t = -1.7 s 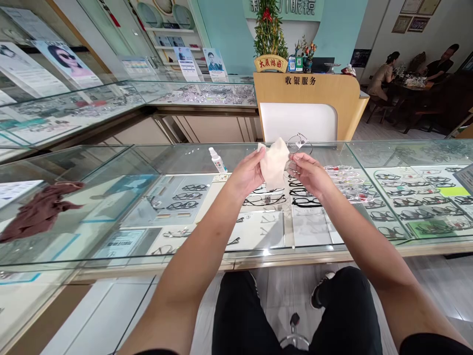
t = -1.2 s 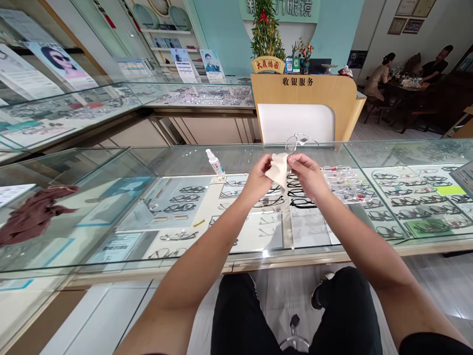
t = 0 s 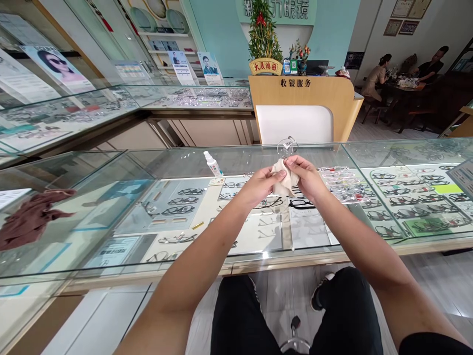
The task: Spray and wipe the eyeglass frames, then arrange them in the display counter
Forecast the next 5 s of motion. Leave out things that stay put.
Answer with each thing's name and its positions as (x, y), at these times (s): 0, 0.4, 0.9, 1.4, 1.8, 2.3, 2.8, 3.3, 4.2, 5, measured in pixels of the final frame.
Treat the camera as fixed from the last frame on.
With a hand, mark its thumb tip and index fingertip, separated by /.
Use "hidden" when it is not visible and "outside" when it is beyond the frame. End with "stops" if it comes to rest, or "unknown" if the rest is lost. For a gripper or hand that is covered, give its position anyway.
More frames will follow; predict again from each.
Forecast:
cream cleaning cloth: (283, 177) (282, 174) (284, 171) (281, 171) (268, 161) (275, 167) (274, 166) (274, 170) (273, 170) (252, 158)
thin metal-rimmed eyeglasses with tag: (287, 150) (287, 148) (283, 146) (287, 149) (285, 145) (285, 166) hidden hidden hidden (293, 142)
left hand: (288, 170)/(288, 172) (292, 169)/(286, 168) (288, 165)/(284, 169) (281, 159)/(284, 173) (264, 148)/(272, 155) (277, 165)/(278, 163) (276, 155)/(271, 165) (281, 171)/(275, 163) (279, 167)/(273, 164) (253, 144)/(252, 146)
right hand: (285, 160)/(288, 164) (283, 160)/(285, 164) (287, 158)/(285, 159) (283, 160)/(280, 163) (287, 157)/(287, 161) (277, 173)/(279, 172) (272, 181)/(274, 180) (278, 171)/(280, 175) (277, 171)/(279, 176) (297, 153)/(299, 160)

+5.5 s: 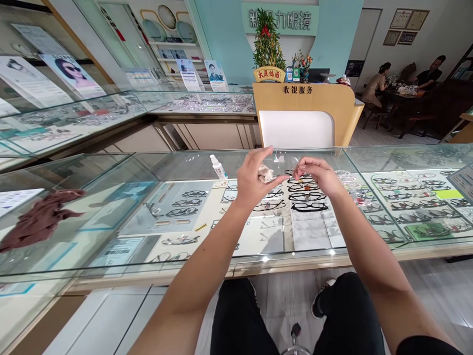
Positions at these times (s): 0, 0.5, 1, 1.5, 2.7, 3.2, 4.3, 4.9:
cream cleaning cloth: (265, 175) (267, 179) (251, 172) stops
thin metal-rimmed eyeglasses with tag: (285, 165) (284, 162) (283, 158) (282, 155) (280, 152) (284, 150) (279, 149) (279, 154)
left hand: (290, 177)/(274, 154) (291, 177)/(275, 152) (275, 162)/(253, 149) (277, 165)/(258, 148) (273, 163)/(252, 148) (274, 163)/(254, 143) (271, 162)/(245, 142) (271, 164)/(247, 143)
right hand: (297, 166)/(299, 174) (295, 167)/(295, 176) (291, 168)/(303, 148) (296, 163)/(306, 147) (294, 162)/(303, 147) (295, 162)/(306, 144) (302, 161)/(302, 144) (306, 152)/(300, 148)

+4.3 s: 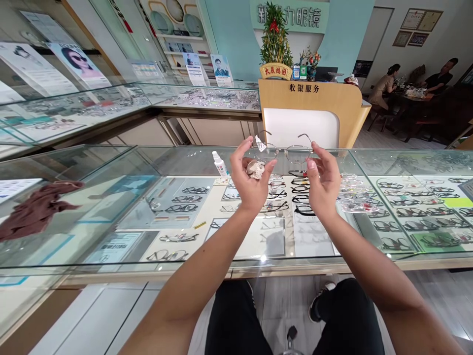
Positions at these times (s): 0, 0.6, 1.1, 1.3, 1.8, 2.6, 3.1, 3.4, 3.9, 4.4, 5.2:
cream cleaning cloth: (256, 170) (257, 170) (259, 171) (260, 169) (260, 169) (253, 165) (272, 187) (268, 181) (229, 157) (229, 157) (243, 162)
thin metal-rimmed eyeglasses with tag: (285, 149) (286, 155) (285, 156) (285, 156) (286, 155) (283, 157) (289, 171) (295, 159) (271, 152) (266, 171) (267, 175)
left hand: (276, 163)/(249, 140) (276, 164)/(252, 141) (278, 165)/(255, 142) (279, 163)/(257, 143) (280, 162)/(257, 143) (271, 154)/(256, 149) (286, 173)/(284, 172) (279, 153)/(278, 167) (240, 146)/(235, 159) (241, 149)/(236, 159) (249, 152)/(247, 161)
right hand: (309, 163)/(310, 145) (314, 154)/(307, 149) (314, 152)/(303, 153) (314, 152)/(304, 153) (313, 151)/(304, 154) (310, 154)/(299, 159) (283, 177)/(282, 169) (291, 169)/(293, 168) (276, 159)/(277, 161) (267, 172)/(269, 171) (303, 243)/(301, 246)

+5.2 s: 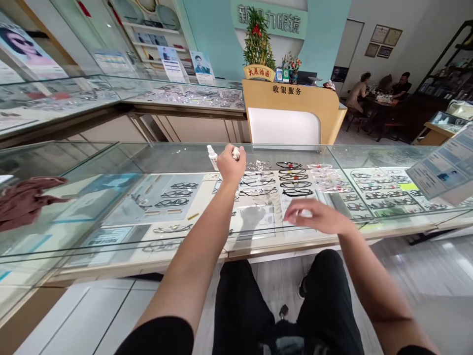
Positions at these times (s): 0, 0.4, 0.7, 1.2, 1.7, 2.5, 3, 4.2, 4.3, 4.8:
cream cleaning cloth: (236, 153) (217, 193) (188, 203) stops
white display drawer with glass front: (290, 245) (290, 245) (295, 244) (291, 249) (292, 266) (292, 273) stops
clear pink eyeglasses: (336, 189) (336, 189) (336, 189) (336, 189) (336, 189) (336, 189) (328, 184) (320, 234) (323, 227) (325, 219)
left hand: (239, 146)/(237, 154) (223, 179)/(217, 180) (199, 197)/(186, 185) (201, 196)/(184, 182) (202, 197)/(185, 183) (201, 195)/(180, 184) (201, 195)/(183, 185) (165, 209)/(149, 199) (163, 209)/(148, 201) (160, 212)/(149, 204)
right hand: (289, 213)/(287, 218) (317, 236)/(313, 241) (322, 233)/(325, 240) (325, 239)/(328, 246) (332, 262)/(335, 267) (338, 185)/(334, 185) (332, 185)/(330, 188) (322, 232)/(321, 236) (326, 223)/(326, 226) (329, 221)/(328, 222)

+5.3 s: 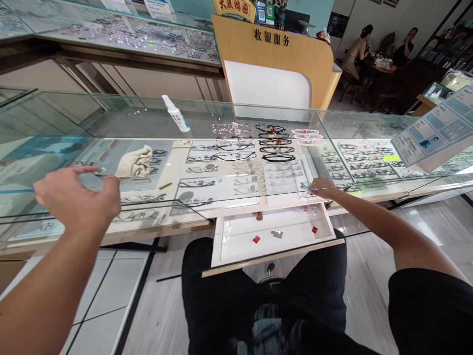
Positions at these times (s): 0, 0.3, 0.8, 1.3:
right hand: (311, 191)/(312, 192) (311, 192)/(311, 191) (308, 191)/(310, 190) (303, 209)/(301, 211)

